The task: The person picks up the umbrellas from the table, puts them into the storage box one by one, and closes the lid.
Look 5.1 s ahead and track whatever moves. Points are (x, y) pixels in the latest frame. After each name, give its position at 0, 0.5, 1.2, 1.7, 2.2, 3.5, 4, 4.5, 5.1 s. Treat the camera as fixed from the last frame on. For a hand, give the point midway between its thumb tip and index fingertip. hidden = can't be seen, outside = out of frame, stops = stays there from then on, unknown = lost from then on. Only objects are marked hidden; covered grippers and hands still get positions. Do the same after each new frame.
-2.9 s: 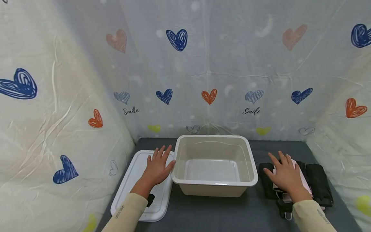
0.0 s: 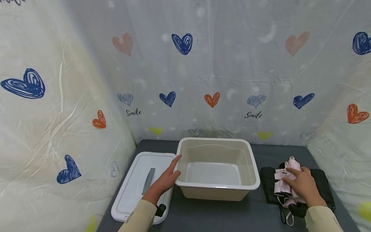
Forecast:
pink folded umbrella: (296, 176) (287, 165) (268, 154) (254, 152) (239, 150) (212, 158) (207, 160) (203, 162) (198, 163)
right hand: (272, 171) (265, 162) (247, 152) (234, 149) (220, 151) (195, 158) (190, 161) (187, 162) (183, 164)

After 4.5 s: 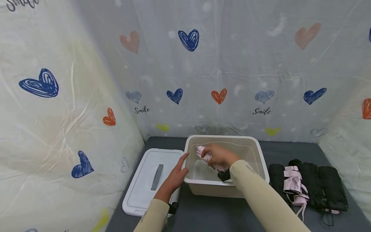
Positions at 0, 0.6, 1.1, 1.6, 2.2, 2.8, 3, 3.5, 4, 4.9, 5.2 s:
pink folded umbrella: (210, 159) (206, 160) (205, 163) (204, 164) (204, 168) (201, 169) stops
right hand: (194, 159) (191, 161) (190, 163) (189, 164) (190, 162) (187, 154) (190, 153) (198, 155) (210, 155) (238, 158) (248, 156)

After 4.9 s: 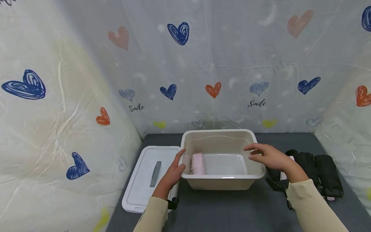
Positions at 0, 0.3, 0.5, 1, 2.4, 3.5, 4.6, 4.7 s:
pink folded umbrella with black lining: (286, 173) (286, 173) (286, 173) (286, 173) (286, 173) (290, 171) (290, 164) (290, 162)
right hand: (234, 152) (243, 149) (248, 150) (253, 154) (274, 164) (272, 169) (274, 160) (274, 158)

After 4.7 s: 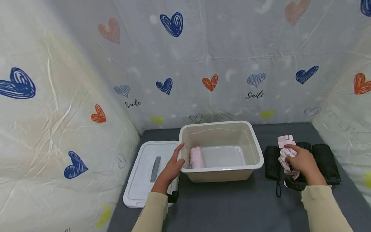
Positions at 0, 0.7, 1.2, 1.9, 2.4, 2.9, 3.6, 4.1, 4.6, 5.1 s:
pink folded umbrella with black lining: (288, 154) (281, 144) (271, 137) (257, 133) (244, 133) (233, 135) (219, 142) (215, 145) (213, 147) (211, 150)
right hand: (272, 150) (266, 142) (257, 136) (244, 133) (232, 134) (221, 136) (208, 142) (204, 145) (202, 147) (201, 149)

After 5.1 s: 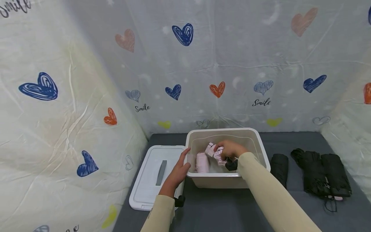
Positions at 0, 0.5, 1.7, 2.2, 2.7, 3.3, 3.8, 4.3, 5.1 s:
pink folded umbrella with black lining: (217, 155) (213, 161) (216, 163) stops
right hand: (207, 154) (200, 152) (210, 144) (217, 144) (227, 145) (240, 145) (251, 147) (256, 150) (260, 158)

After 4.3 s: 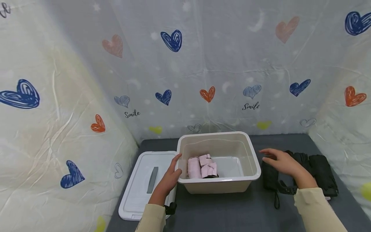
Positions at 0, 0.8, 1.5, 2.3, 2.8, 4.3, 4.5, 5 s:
black folded umbrella: (270, 173) (270, 173) (271, 173) (269, 173) (270, 172) (264, 149) (260, 148) (250, 145)
right hand: (247, 154) (251, 161) (250, 166) (249, 168) (253, 169) (247, 147) (245, 146) (236, 144)

